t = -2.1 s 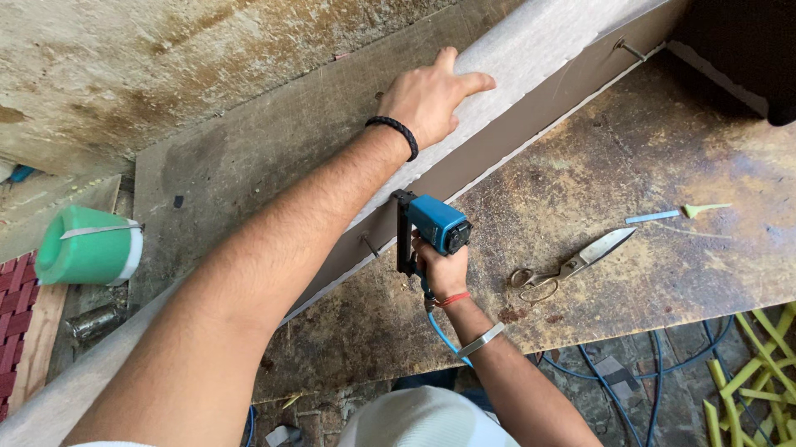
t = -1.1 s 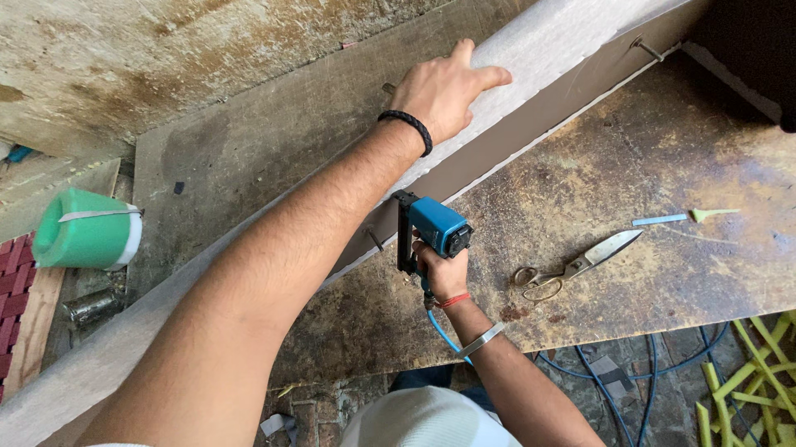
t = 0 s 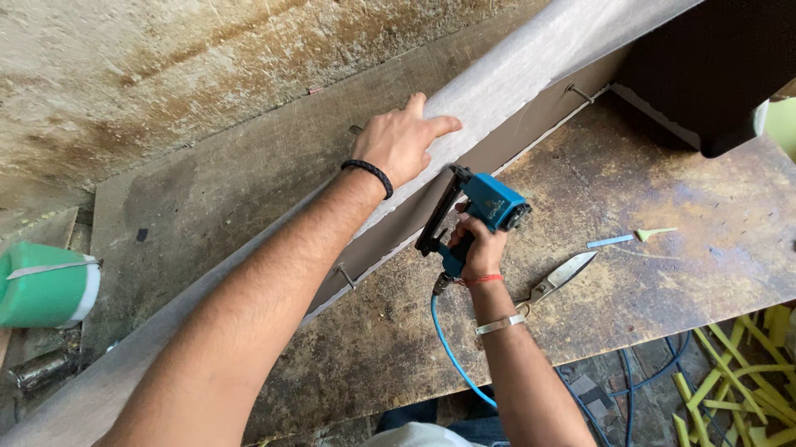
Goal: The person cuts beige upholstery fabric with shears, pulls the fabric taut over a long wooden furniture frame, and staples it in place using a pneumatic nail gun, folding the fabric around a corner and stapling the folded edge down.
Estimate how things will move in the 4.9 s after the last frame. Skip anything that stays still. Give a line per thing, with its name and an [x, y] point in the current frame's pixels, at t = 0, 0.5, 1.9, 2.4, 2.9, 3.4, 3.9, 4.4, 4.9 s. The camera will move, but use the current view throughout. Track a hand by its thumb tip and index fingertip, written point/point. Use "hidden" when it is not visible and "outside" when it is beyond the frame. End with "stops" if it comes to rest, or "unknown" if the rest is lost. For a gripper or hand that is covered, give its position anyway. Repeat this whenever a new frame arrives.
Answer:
blue pneumatic staple gun: [475, 214] [498, 261] [747, 210] outside stops
beige-grey upholstery fabric: [435, 143] [457, 117] [562, 27] [581, 17] outside outside outside outside outside
left hand: [420, 155]/[457, 126] [421, 157]/[452, 128] [655, 116]/[663, 57] outside outside outside outside outside outside
right hand: [465, 217]/[460, 208] [481, 265]/[490, 278] [682, 252]/[697, 219] [730, 71]/[738, 25] outside outside outside outside outside

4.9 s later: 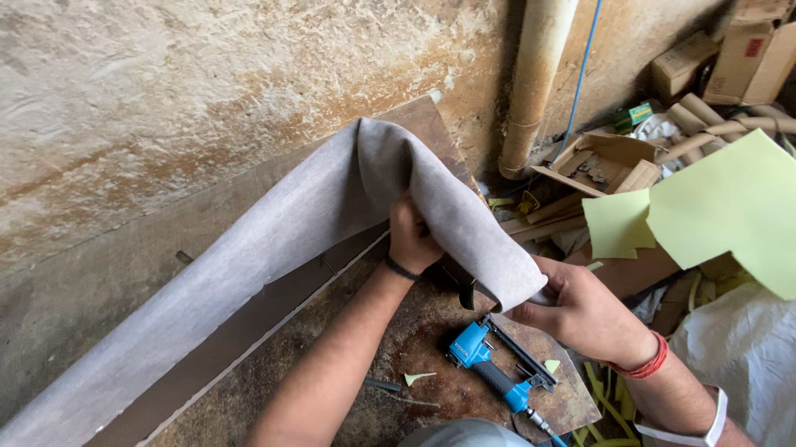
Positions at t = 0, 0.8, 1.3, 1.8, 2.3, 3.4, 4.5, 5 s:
beige-grey upholstery fabric: [342, 186] [329, 198] [332, 193] [343, 196] [338, 192] [327, 203] [325, 199] [332, 198]
left hand: [460, 217]/[454, 196] [470, 245]/[477, 238] [528, 183]/[531, 184] [457, 299]/[454, 286] [466, 283]/[466, 271] [391, 253]/[398, 235] [442, 236]/[436, 236] [428, 245]/[434, 247]
right hand: [512, 312]/[498, 278] [418, 344]/[409, 329] [451, 238]/[479, 242] [455, 283]/[462, 264] [577, 197]/[570, 208] [438, 212]/[460, 174] [418, 249]/[404, 191] [449, 338]/[462, 325]

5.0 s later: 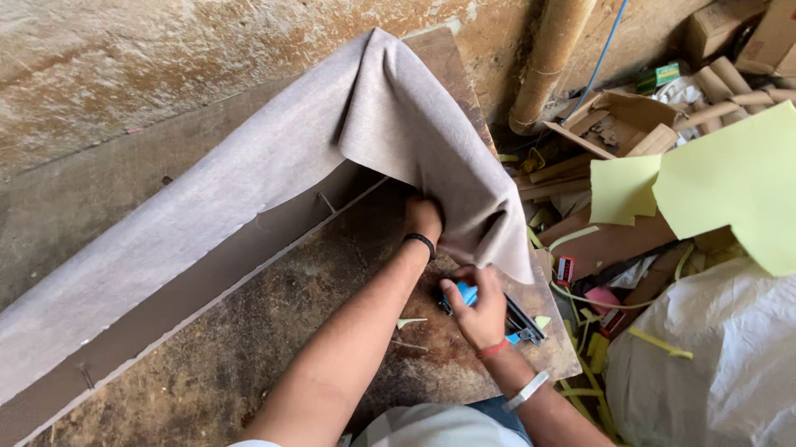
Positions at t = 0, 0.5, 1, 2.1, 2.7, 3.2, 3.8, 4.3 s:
blue pneumatic staple gun: [488, 310] [488, 310] [488, 310] [454, 304] [450, 258] [454, 261] [445, 249] [454, 257]
beige-grey upholstery fabric: [333, 130] [378, 107] [373, 85] [373, 108] [375, 100] stops
left hand: [430, 192]/[436, 195] [452, 202]/[459, 202] [482, 176]/[486, 177] [507, 172]/[503, 180] [508, 178]/[509, 183] [507, 176]/[507, 181] stops
right hand: [445, 284]/[459, 273] [458, 210]/[472, 214] [468, 204]/[495, 201] [456, 331]/[476, 301] [450, 280]/[480, 242] [447, 281]/[478, 246] [435, 273]/[462, 235] [443, 285]/[474, 247]

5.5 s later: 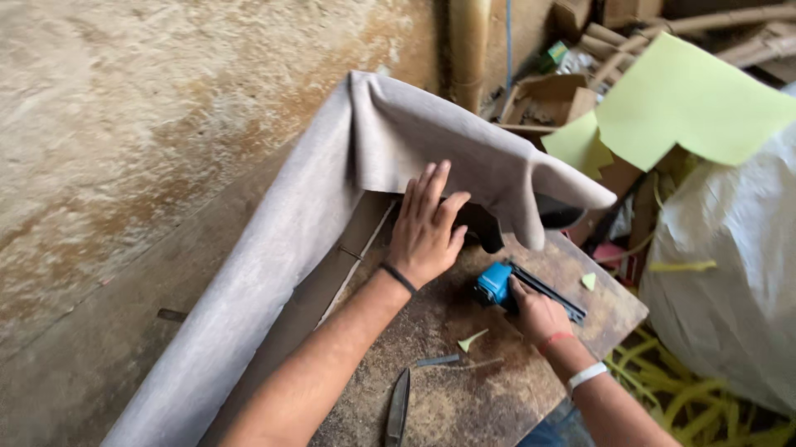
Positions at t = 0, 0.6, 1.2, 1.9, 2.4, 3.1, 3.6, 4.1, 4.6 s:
large metal shears with brass handles: [397, 416] [397, 416] [397, 416] [397, 416] [397, 416] [388, 440] [413, 362] [455, 356] [453, 284]
beige-grey upholstery fabric: [348, 161] [353, 165] [360, 146] [382, 141] [388, 180] [360, 162] stops
left hand: [460, 225]/[461, 195] [316, 127]/[317, 137] [323, 133]/[342, 147] [360, 156]/[359, 104] [366, 144]/[383, 95] [397, 241]/[393, 202] [402, 334]/[391, 327] [478, 326]/[478, 339] [458, 244]/[464, 268]
right hand: [505, 313]/[510, 274] [374, 163]/[374, 147] [390, 123]/[378, 126] [399, 132]/[404, 116] [430, 258]/[432, 262] outside/[378, 427] [418, 370]/[418, 358] [461, 388]/[462, 381] [495, 347]/[485, 313]

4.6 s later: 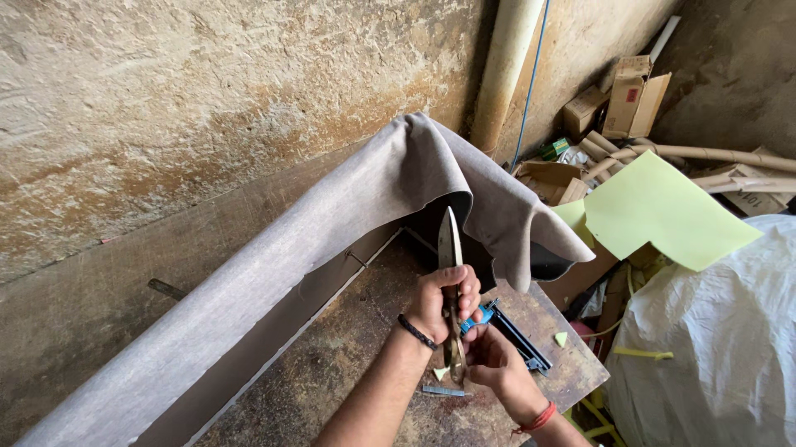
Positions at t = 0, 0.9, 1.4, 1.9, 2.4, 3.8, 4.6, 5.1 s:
large metal shears with brass handles: [451, 296] [510, 287] [507, 217] [503, 193] [490, 183] [482, 188] [434, 330] [392, 288]
beige-grey upholstery fabric: [386, 186] [388, 189] [394, 199] [398, 202] [397, 204] [393, 203] [385, 196] [378, 182]
left hand: [460, 265]/[460, 289] [427, 193]/[444, 207] [472, 195]/[476, 198] [480, 201]/[484, 205] [485, 209]/[490, 216] [480, 217]/[483, 226] [433, 219]/[429, 216] [328, 154]/[327, 160]
right hand: [470, 373]/[467, 340] [524, 351]/[528, 344] [511, 263]/[538, 282] [522, 240]/[560, 256] [507, 225]/[540, 245] [496, 224]/[526, 243] [430, 360]/[442, 378] [408, 239]/[395, 242]

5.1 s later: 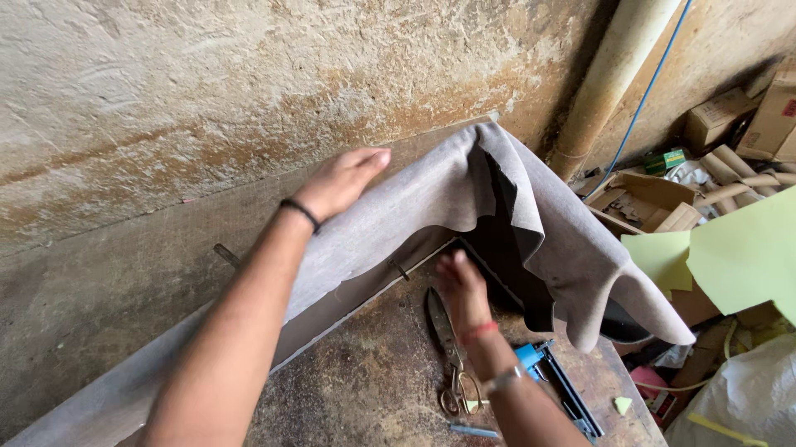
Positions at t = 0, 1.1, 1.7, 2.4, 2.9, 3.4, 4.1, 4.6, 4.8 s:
blue pneumatic staple gun: [551, 382] [551, 382] [551, 382] [551, 382] [551, 382] [551, 382] [545, 382] [514, 306] [490, 250]
beige-grey upholstery fabric: [435, 192] [492, 159] [476, 171] [472, 172] [472, 169] [482, 165] [492, 170] [493, 165] [493, 161]
left hand: [385, 157]/[385, 159] [463, 165]/[469, 112] [448, 148]/[445, 134] [444, 145]/[441, 133] [443, 139]/[442, 133] [459, 160]/[463, 113] stops
right hand: [460, 255]/[447, 252] [477, 191]/[475, 189] [462, 211]/[473, 213] [460, 213]/[464, 208] [466, 200]/[462, 190] [459, 195]/[458, 191] [500, 391]/[534, 376] [488, 321]/[495, 312] [465, 251]/[473, 246]

